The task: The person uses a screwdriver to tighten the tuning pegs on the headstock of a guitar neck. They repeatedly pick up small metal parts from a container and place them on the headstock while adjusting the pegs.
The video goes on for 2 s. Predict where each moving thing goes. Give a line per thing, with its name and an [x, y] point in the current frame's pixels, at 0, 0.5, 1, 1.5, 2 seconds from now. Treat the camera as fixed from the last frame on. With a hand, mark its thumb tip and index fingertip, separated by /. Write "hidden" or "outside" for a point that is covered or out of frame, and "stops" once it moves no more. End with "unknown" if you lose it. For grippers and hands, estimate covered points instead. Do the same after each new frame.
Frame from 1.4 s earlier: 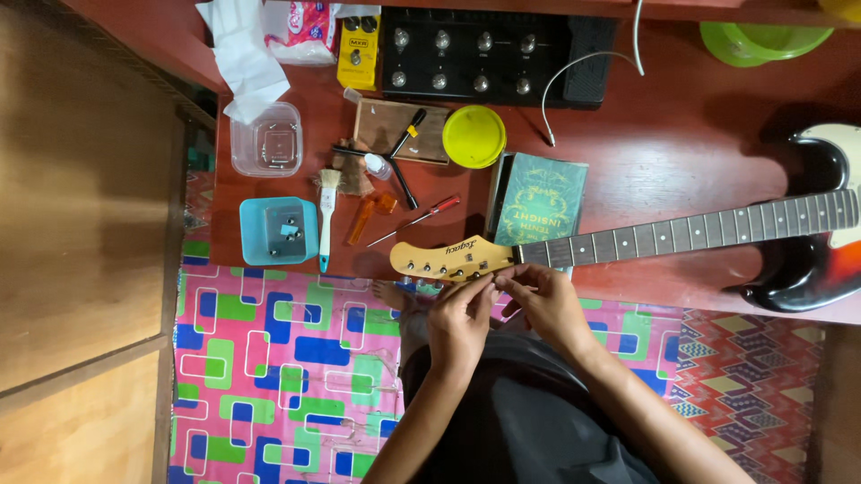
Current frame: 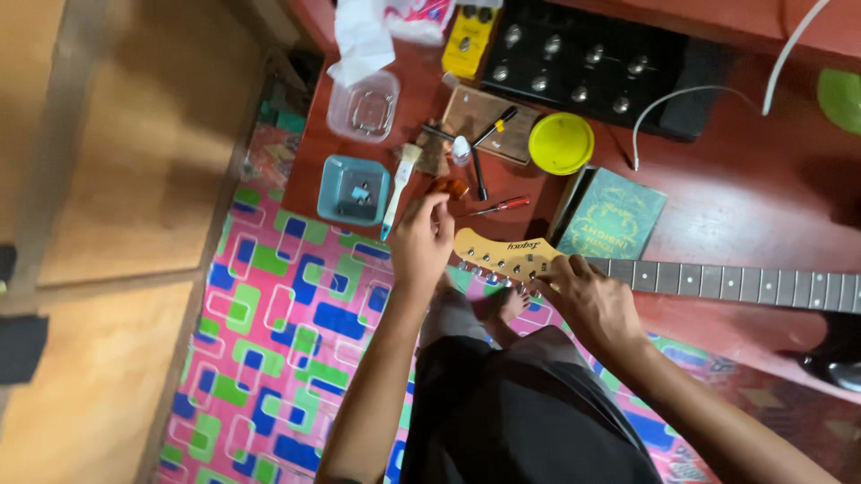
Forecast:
black Y-shaped socket wrench: [474, 145] [474, 145] [480, 155] [491, 149] [494, 149]
left hand: [441, 210]/[446, 201] [494, 181]/[478, 183] [489, 187]/[481, 184] [493, 186]/[493, 188] [496, 197]/[495, 194]
right hand: [533, 286]/[554, 280] [541, 292]/[547, 279] [560, 308]/[517, 277] [537, 294]/[540, 280] [543, 296]/[539, 282]

